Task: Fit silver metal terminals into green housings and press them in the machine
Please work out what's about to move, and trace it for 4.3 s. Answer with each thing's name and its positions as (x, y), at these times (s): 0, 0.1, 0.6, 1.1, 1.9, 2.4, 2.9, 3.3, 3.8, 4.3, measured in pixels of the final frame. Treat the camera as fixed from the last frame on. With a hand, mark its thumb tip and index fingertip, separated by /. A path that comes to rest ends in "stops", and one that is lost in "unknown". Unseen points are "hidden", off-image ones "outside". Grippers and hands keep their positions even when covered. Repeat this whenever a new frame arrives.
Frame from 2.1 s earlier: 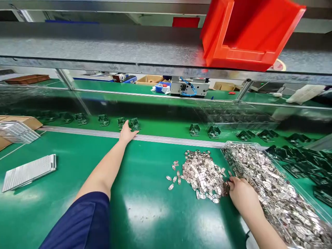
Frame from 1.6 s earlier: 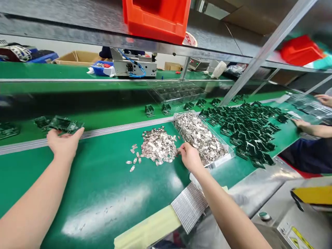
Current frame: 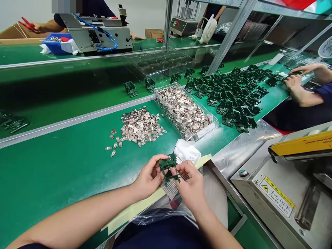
green plastic housing: (169, 168) (168, 168) (166, 171) (177, 184) (184, 163) (185, 163) (185, 164) (186, 166) (189, 169) (228, 206)
sheet of small adhesive pads: (171, 187) (171, 187) (171, 187) (171, 187) (180, 185) (179, 186) (176, 180) stops
left hand: (167, 172)/(168, 160) (166, 171)/(166, 159) (168, 172)/(165, 161) (180, 185)/(175, 170) (192, 168)/(180, 155) (192, 167)/(180, 155) (189, 165)/(181, 155) (186, 170)/(182, 157) (185, 174)/(185, 160) (219, 203)/(223, 185)
right hand: (173, 168)/(173, 174) (173, 168)/(173, 174) (169, 172)/(174, 175) (183, 183)/(187, 186) (188, 183)/(183, 190) (189, 185)/(183, 188) (200, 188)/(192, 183) (193, 173)/(191, 173) (190, 169)/(191, 176) (231, 226)/(248, 194)

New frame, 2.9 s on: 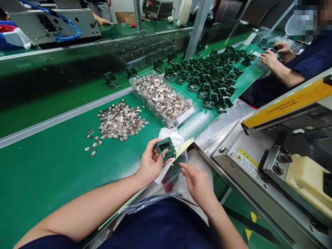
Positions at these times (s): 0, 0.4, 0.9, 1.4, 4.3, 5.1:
green plastic housing: (166, 149) (167, 151) (170, 153) (199, 175) hidden hidden
left hand: (168, 149)/(162, 142) (167, 154)/(164, 144) (166, 158)/(166, 145) (196, 176)/(199, 161) (88, 92)/(68, 82) (18, 124)/outside
right hand: (183, 169)/(177, 165) (173, 156)/(171, 157) (170, 153)/(172, 159) (204, 193)/(216, 163) (160, 130)/(156, 128) (141, 124)/(147, 126)

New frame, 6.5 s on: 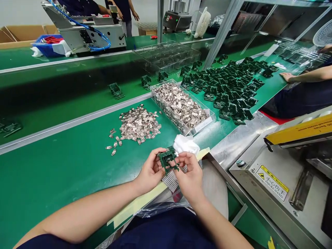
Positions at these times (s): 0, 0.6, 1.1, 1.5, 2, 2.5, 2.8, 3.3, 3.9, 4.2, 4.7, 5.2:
green plastic housing: (169, 160) (167, 163) (166, 164) (166, 166) (172, 177) (188, 164) (185, 161) (186, 161) (188, 165) (188, 166) (237, 207) hidden
sheet of small adhesive pads: (172, 180) (172, 180) (172, 180) (172, 180) (172, 180) (172, 180) (184, 182) (177, 175) stops
left hand: (170, 168)/(166, 152) (166, 165)/(164, 154) (166, 165)/(163, 155) (166, 168)/(163, 157) (173, 176)/(168, 164) (189, 166)/(179, 154) (185, 162)/(179, 151) (186, 162)/(180, 152) (183, 166)/(183, 153) (184, 168)/(184, 155) (218, 198)/(223, 179) outside
right hand: (173, 162)/(178, 156) (172, 165)/(175, 161) (172, 169)/(170, 168) (169, 168)/(171, 170) (173, 176)/(180, 179) (202, 176)/(201, 174) (188, 175)/(187, 175) (198, 175)/(195, 177) (189, 166)/(188, 168) (187, 164)/(188, 170) (235, 230)/(244, 192) unknown

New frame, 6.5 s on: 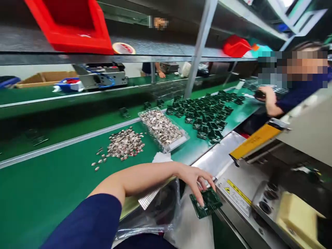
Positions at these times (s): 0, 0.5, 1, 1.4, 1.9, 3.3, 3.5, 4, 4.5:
green plastic housing: (206, 202) (167, 162) (103, 118) (112, 116) stops
green plastic housing: hidden (34, 135) (34, 135) (34, 135) (37, 134) (129, 172) (130, 172) (129, 174) (127, 178)
left hand: (201, 207)/(216, 194) (153, 169)/(168, 154) (106, 119)/(97, 113) (49, 138)/(38, 136) (52, 137)/(30, 133) (130, 181)/(131, 166) (130, 179)/(132, 166) (129, 179)/(131, 169) (129, 180)/(130, 172)

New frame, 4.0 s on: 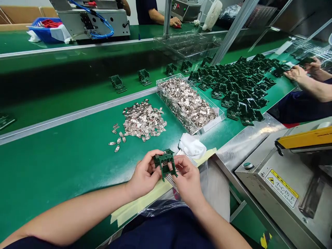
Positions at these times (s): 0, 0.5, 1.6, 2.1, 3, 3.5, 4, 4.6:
green plastic housing: (165, 163) (167, 170) (178, 156) (179, 169) (182, 159) (187, 161) stops
sheet of small adhesive pads: (175, 169) (175, 169) (175, 169) (191, 186) (177, 177) (179, 179) (179, 180) (183, 182)
left hand: (164, 166)/(163, 154) (166, 170)/(164, 158) (181, 161)/(174, 150) (182, 173)/(174, 163) (183, 165)/(175, 153) (189, 167)/(182, 155) (188, 166)/(181, 155) (187, 165)/(183, 155)
right hand: (169, 164)/(170, 166) (170, 170)/(174, 172) (200, 180)/(196, 182) (198, 191)/(191, 179) (193, 186)/(188, 187) (185, 190)/(183, 198) (183, 192)/(182, 202) (189, 183)/(184, 179)

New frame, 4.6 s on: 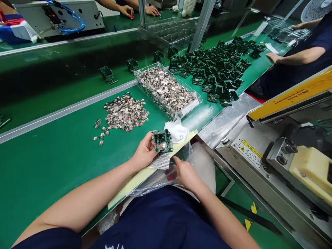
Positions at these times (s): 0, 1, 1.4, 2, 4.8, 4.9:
green plastic housing: (163, 141) (163, 145) (164, 146) (216, 171) hidden hidden
left hand: (165, 145)/(162, 137) (161, 149)/(158, 137) (161, 150)/(160, 140) (209, 171)/(212, 153) (41, 90)/(8, 85) (15, 97)/outside
right hand: (176, 165)/(171, 162) (165, 147)/(163, 148) (164, 146)/(167, 150) (223, 196)/(234, 164) unknown

